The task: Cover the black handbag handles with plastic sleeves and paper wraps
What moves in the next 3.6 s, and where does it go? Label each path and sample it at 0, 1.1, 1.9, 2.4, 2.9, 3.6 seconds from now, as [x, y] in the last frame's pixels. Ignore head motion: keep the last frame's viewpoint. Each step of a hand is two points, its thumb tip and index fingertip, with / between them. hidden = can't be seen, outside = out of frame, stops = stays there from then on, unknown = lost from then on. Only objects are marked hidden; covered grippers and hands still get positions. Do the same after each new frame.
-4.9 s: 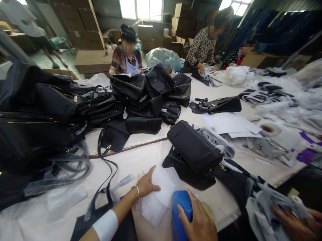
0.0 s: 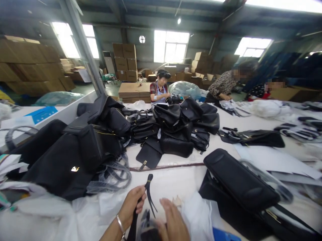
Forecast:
black handbag with thin straps and gold zipper: [146, 233] [156, 224] outside outside outside outside
left hand: [147, 188]/[146, 192] [154, 192]/[153, 199] [126, 209]/[127, 205] outside outside outside
right hand: [157, 222]/[156, 205] [169, 179]/[168, 179] [146, 221]/[144, 208] [159, 224]/[154, 224] [167, 206]/[158, 205] outside

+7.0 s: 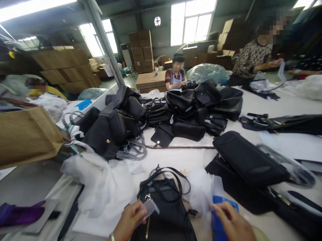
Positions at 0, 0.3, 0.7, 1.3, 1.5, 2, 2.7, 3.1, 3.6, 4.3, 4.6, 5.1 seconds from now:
black handbag with thin straps and gold zipper: [164, 211] [164, 211] [164, 211] [158, 210] [158, 209] [148, 205] [148, 199] [146, 201] [145, 200] [144, 198] [147, 196] [147, 192]
clear plastic sleeve: [147, 208] [144, 214] [141, 220] [107, 220] [108, 216] [118, 207] [120, 208] [122, 210] [122, 206] [126, 206] [131, 207] [133, 204]
left hand: [147, 209]/[145, 217] [143, 215]/[141, 222] [137, 218]/[134, 222] [106, 216]/[101, 226] [105, 209]/[103, 218] [114, 202]/[113, 209] [116, 207]/[115, 210] [117, 213]/[118, 212] [118, 209]/[118, 206] [119, 205]/[122, 209] [126, 206]/[127, 212] [127, 202]/[127, 210]
right hand: [216, 210]/[219, 215] [142, 214]/[142, 215] [139, 217]/[143, 221] [129, 197]/[131, 193] [131, 195]/[131, 194] [135, 191]/[134, 194] [138, 196]/[136, 199] [137, 193]/[136, 197] [139, 194]/[139, 197] [137, 194]/[137, 198] [131, 204]/[126, 202] [131, 199]/[132, 203]

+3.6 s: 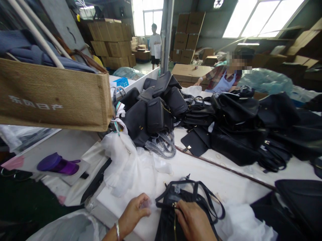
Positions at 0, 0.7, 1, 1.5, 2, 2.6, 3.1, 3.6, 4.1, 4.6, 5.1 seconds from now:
black handbag with thin straps and gold zipper: [181, 218] [182, 218] [187, 218] [188, 215] [188, 208] [187, 206] [182, 203] [180, 196] [178, 197] [188, 209] [188, 209]
clear plastic sleeve: [148, 204] [154, 208] [159, 211] [160, 206] [162, 200] [161, 192] [159, 183] [167, 175] [160, 177] stops
clear plastic sleeve: hidden hidden hidden hidden hidden hidden hidden hidden hidden [142, 169] [144, 209]
left hand: [150, 212]/[150, 208] [154, 211]/[155, 215] [158, 213]/[158, 220] [159, 207]/[157, 217] [163, 202]/[158, 213] [161, 189]/[162, 188] [155, 183]/[156, 185] [162, 183]/[164, 184] [150, 170]/[150, 165] [143, 165]/[142, 170] [141, 203]/[144, 204]
right hand: [179, 211]/[176, 212] [176, 209]/[174, 213] [166, 216]/[160, 209] [165, 208]/[165, 213] [166, 201]/[165, 204] [165, 200]/[163, 195] [166, 175]/[164, 174] [172, 156]/[172, 157] [173, 166]/[171, 160] [173, 178]/[171, 177] [150, 215]/[150, 218]

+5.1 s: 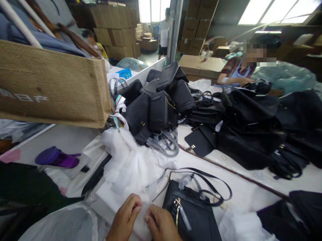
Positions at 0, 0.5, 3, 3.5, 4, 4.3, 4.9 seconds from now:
black handbag with thin straps and gold zipper: [190, 214] [190, 214] [190, 214] [190, 214] [185, 218] [181, 216] [181, 208]
clear plastic sleeve: [143, 213] [159, 205] [174, 218] [158, 225] [143, 211] [143, 206] [145, 205]
left hand: [140, 206]/[142, 208] [159, 215]/[167, 204] [174, 220]/[169, 226] [159, 238]/[159, 229] [148, 215]/[142, 217] [147, 211]/[144, 214] [148, 209]/[146, 209]
right hand: [148, 220]/[149, 224] [163, 207]/[166, 216] outside [164, 227]/[166, 232] [164, 189]/[162, 190] [160, 187]/[160, 189] [172, 203]/[171, 207]

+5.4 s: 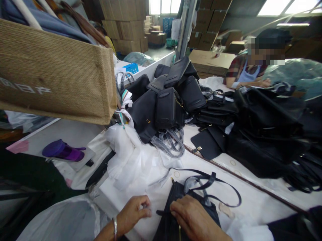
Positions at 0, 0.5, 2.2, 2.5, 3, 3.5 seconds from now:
black handbag with thin straps and gold zipper: [185, 214] [186, 215] [187, 214] [187, 214] [190, 215] [192, 211]
clear plastic sleeve: [148, 208] [155, 211] [160, 199] [161, 203] [172, 206] [174, 193]
left hand: [151, 213]/[150, 211] [156, 219]/[154, 215] [159, 196]/[161, 204] [159, 210]/[166, 200] [169, 216]/[177, 201] [176, 197]/[179, 187]
right hand: [177, 213]/[177, 220] [175, 209]/[175, 215] [176, 197]/[176, 201] [177, 197]/[178, 202] [184, 205]/[184, 212] [180, 194]/[176, 193]

